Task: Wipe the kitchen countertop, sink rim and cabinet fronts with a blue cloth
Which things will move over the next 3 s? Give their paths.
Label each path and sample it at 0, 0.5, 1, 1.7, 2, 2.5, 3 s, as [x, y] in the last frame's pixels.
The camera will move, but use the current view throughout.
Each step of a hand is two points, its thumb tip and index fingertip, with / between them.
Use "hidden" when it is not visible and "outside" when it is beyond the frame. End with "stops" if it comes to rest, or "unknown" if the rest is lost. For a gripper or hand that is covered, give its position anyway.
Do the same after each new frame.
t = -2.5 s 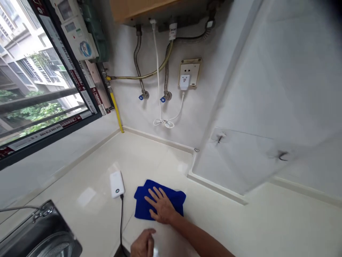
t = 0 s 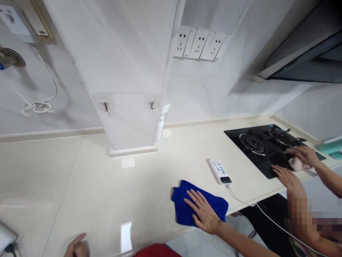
blue cloth: [198, 205] [173, 172] [161, 169] [151, 173] [124, 175] [117, 214] [163, 222]
right hand: [194, 215]/[184, 199] [165, 179]/[160, 166] [149, 175]/[148, 162] [146, 180]/[139, 171] [114, 184]/[110, 171] [106, 229]/[96, 216] [160, 233]/[146, 228]

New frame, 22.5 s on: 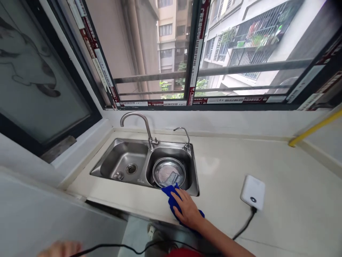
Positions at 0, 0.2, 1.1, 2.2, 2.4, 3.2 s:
blue cloth: [179, 204] [184, 207] [135, 187] [145, 184] [146, 178] [146, 170]
right hand: [176, 206]/[171, 193] [181, 209]/[174, 196] [127, 187]/[129, 181] [142, 178]/[141, 176] [145, 171]/[143, 168] [139, 172]/[139, 171]

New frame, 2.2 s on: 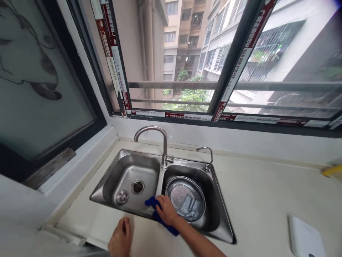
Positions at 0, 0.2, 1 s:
blue cloth: [161, 214] [161, 204] [160, 193]
right hand: [158, 206]/[155, 202] [160, 195]/[157, 190] [152, 196]/[152, 194]

